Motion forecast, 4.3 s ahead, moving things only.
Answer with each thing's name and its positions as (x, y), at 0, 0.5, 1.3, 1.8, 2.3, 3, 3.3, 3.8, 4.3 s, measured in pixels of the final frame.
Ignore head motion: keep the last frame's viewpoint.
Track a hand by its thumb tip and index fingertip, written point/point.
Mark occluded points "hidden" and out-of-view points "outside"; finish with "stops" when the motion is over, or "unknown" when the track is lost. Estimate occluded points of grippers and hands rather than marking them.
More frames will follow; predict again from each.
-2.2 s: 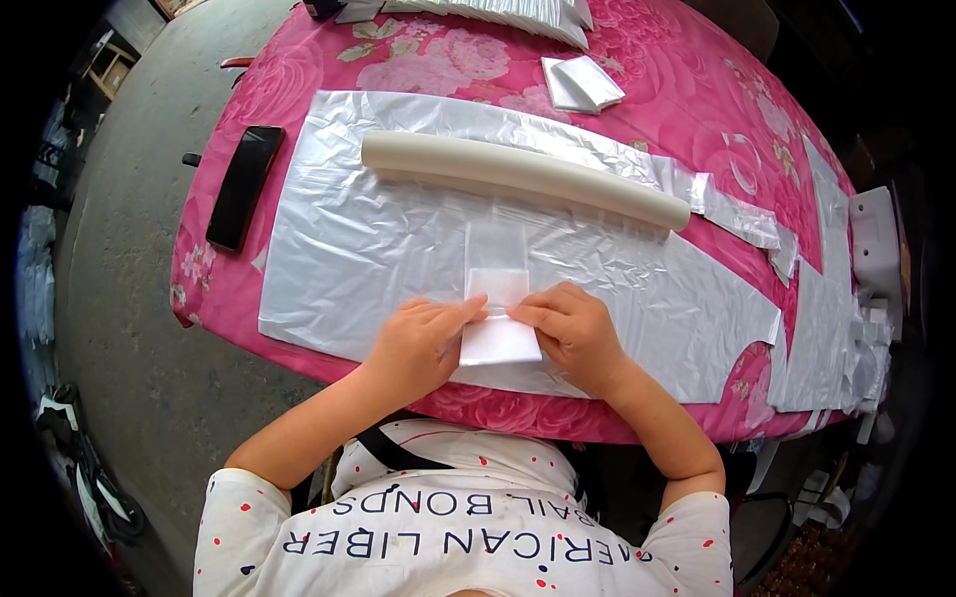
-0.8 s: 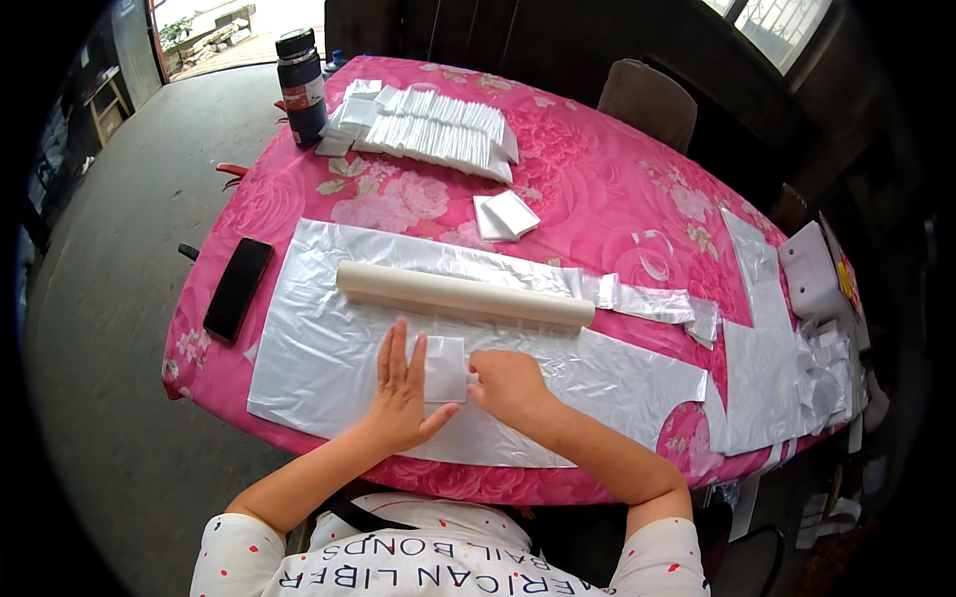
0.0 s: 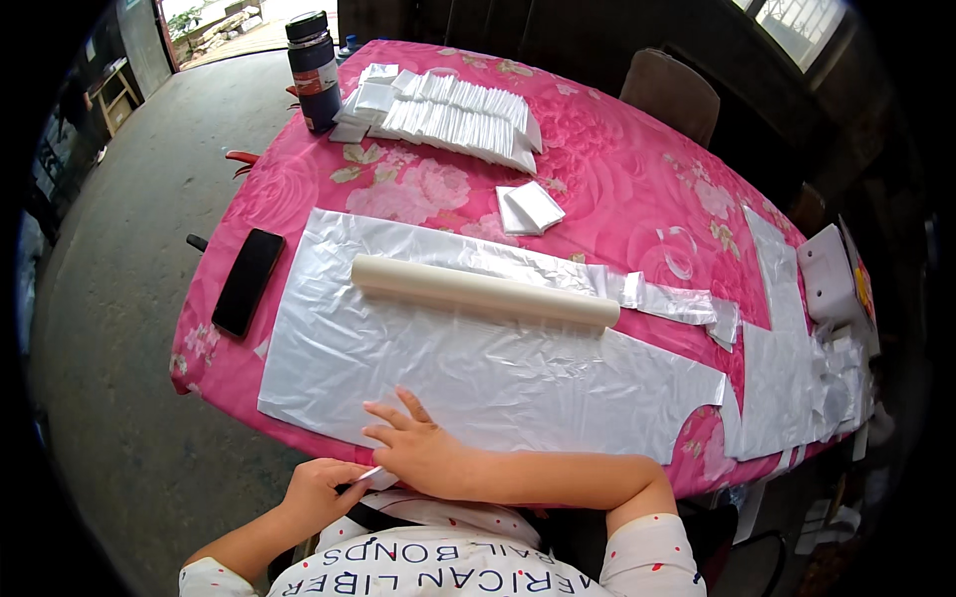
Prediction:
white plastic tube: (487, 291) (487, 291) (509, 339) (541, 375) (520, 373) (520, 373) (520, 373) (520, 373) (504, 374)
small folded white plastic apron: (378, 476) (544, 204) (518, 209) stops
thin translucent plastic apron: (463, 351) (463, 351) (463, 351) (463, 351) (463, 351) (464, 347) (467, 347) (483, 343) (449, 351)
left hand: (366, 486)/(367, 474) (394, 485)/(394, 457) (475, 476)/(494, 424) (550, 465)/(572, 395) (441, 360)/(422, 298) unknown
right hand: (388, 464)/(390, 458) (552, 204)/(555, 205) (561, 430)/(571, 393) (701, 408)/(711, 390) (726, 412)/(733, 398) (722, 412)/(727, 401) (725, 407)/(729, 403) (588, 429)/(593, 417) (509, 503)/(538, 494)

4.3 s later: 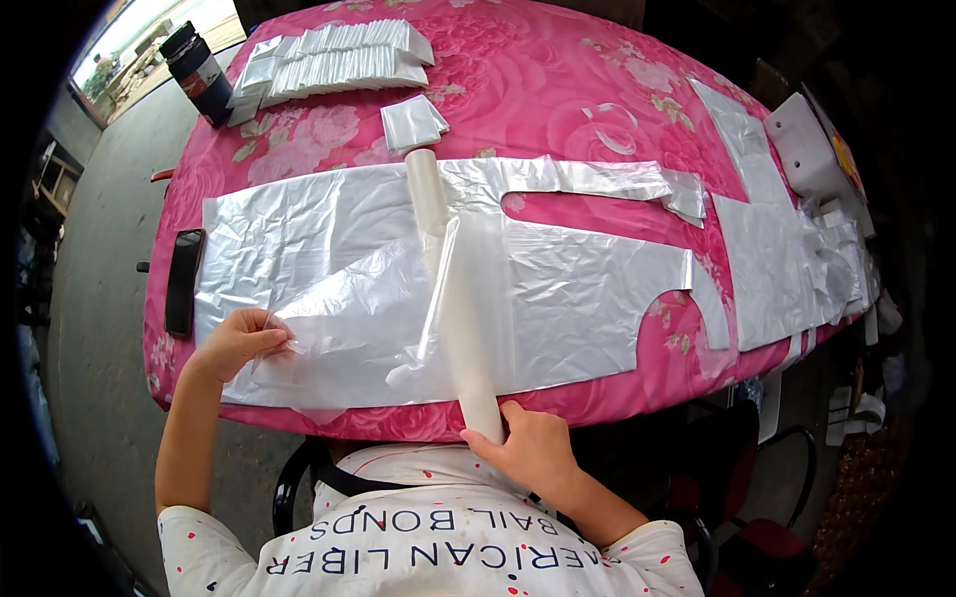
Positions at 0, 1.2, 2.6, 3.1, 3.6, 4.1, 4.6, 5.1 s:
white plastic tube: (456, 298) (491, 315) stops
thin translucent plastic apron: (411, 291) (420, 277) (406, 246) (403, 252) (431, 249) (428, 255) (429, 253) (418, 274)
left hand: (282, 331)/(286, 336) (464, 316)/(464, 264) (469, 316)/(466, 263) stops
right hand: (472, 438)/(506, 423) (482, 351)/(517, 358) (275, 233)/(263, 212) (281, 325)/(252, 275) (549, 204)/(544, 195) (581, 244)/(583, 220) (541, 193)/(542, 171) (531, 355)/(542, 294)

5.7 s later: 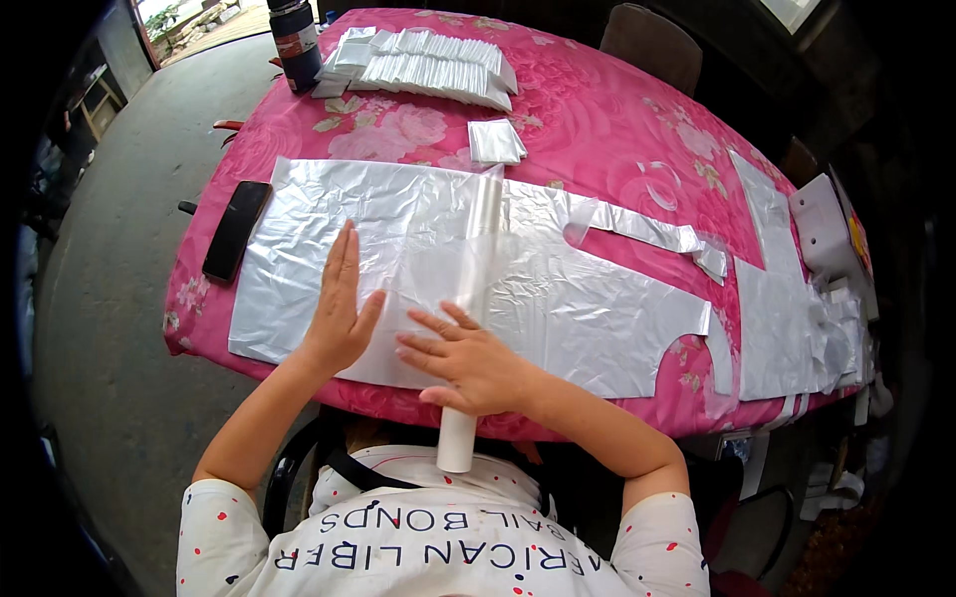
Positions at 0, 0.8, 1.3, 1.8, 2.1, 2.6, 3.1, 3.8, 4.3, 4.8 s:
white plastic tube: (471, 313) (274, 287) (328, 295) (303, 282) (344, 250) (364, 244) (404, 256) (378, 310) (386, 385) (390, 389)
thin translucent plastic apron: (448, 276) (287, 278) (351, 274) (318, 259) (357, 221) (374, 225) (412, 252) (380, 307) (405, 363) (413, 364)
left hand: (381, 296)/(358, 233) (294, 405)/(263, 354) (301, 429)/(268, 374) (297, 437)/(322, 391) (351, 417)/(367, 391) (371, 400)/(363, 381) (315, 429)/(396, 423) (347, 370)/(376, 381) (354, 461)/(354, 453) (344, 459)/(363, 453)
right hand: (427, 397)/(409, 349) (293, 317)/(292, 269) (292, 367)/(302, 328) (281, 258)/(310, 217) (332, 229)/(323, 249) (364, 335)/(373, 315) (388, 386)/(363, 350) (381, 404)/(393, 375) (496, 273)/(492, 274) (486, 276)/(488, 280)

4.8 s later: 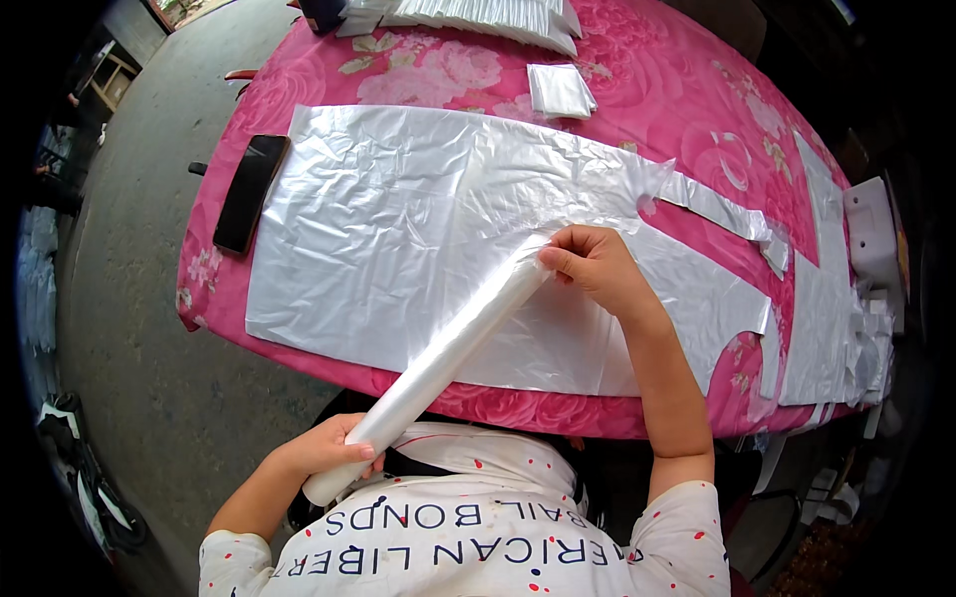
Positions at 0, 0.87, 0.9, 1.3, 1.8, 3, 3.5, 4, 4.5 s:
white plastic tube: (429, 373) (415, 421) (399, 423) (434, 405) (521, 258) (654, 203) (643, 258) (656, 259) (683, 254)
thin translucent plastic apron: (456, 343) (590, 286) (582, 282) (557, 280) (534, 292) (548, 266) (557, 272) (562, 280) (568, 285)
left hand: (376, 454)/(396, 437) (273, 422)/(302, 373) (261, 425)/(288, 375) (273, 397)/(308, 346) (498, 285)/(518, 242) (501, 430)/(527, 355) (515, 375)/(508, 307) (518, 399)/(526, 334) (516, 435)/(549, 387)
right hand: (548, 249)/(547, 253) (646, 175)/(646, 179) (646, 178)/(646, 182) (630, 178)/(631, 186) (606, 172)/(604, 177) (676, 280)/(696, 234) (665, 326)/(684, 282) (557, 364)/(555, 331) (677, 289)/(698, 245)

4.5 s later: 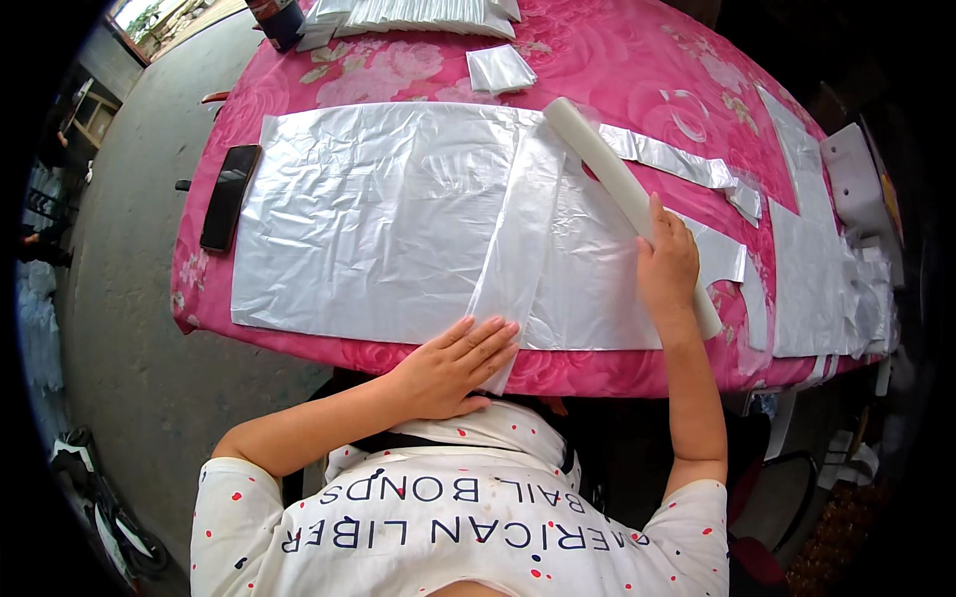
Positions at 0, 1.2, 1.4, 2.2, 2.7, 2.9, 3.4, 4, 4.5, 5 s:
white plastic tube: (638, 206) (603, 224) (624, 216) (544, 160) stops
thin translucent plastic apron: (521, 246) (534, 264) (537, 254) (518, 280) (518, 286) (518, 288) (518, 293) (517, 295) stops
left hand: (490, 402)/(516, 350) (493, 389)/(538, 350) (496, 379)/(540, 352) (476, 381)/(505, 364) (490, 399)/(514, 392) (484, 404)/(507, 399) (478, 369)/(506, 336) (474, 369)/(500, 342) (475, 371)/(502, 347) (478, 367)/(507, 340)
right hand: (641, 244)/(654, 196) (622, 257)/(617, 214) (636, 251)/(633, 207) (554, 335)/(527, 313) (534, 354)/(510, 331) (532, 350)/(516, 335) (532, 346)/(523, 328) (529, 360)/(515, 336) (534, 358)/(525, 345) (537, 352)/(527, 335)

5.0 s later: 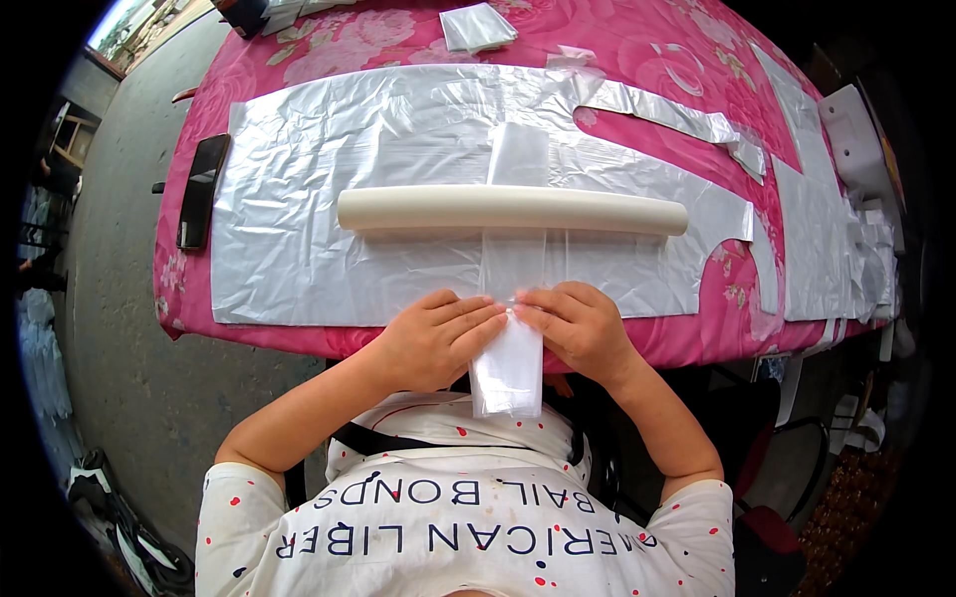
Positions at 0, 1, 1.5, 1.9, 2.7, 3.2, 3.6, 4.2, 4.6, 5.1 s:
thin translucent plastic apron: (514, 272) (523, 224) (521, 228) (513, 271) (507, 250) (514, 249) (521, 257) (375, 381) (362, 340) (484, 13)
left hand: (475, 346)/(504, 314) (522, 321)/(514, 242) (501, 287)/(512, 225) (477, 334)/(513, 297) (484, 271)/(453, 200) (544, 299)/(502, 205) (538, 302)/(498, 203) (377, 379)/(385, 369) (362, 354)/(360, 326) (350, 311)/(345, 269)
right hand: (539, 325)/(526, 307) (531, 253)/(538, 280) (543, 279)/(530, 232) (542, 308)/(526, 290) (526, 263)/(537, 280) (530, 268)/(537, 276) (553, 283)/(568, 252) (363, 355)/(357, 296) (414, 323)/(412, 320) (499, 26)/(516, 19)

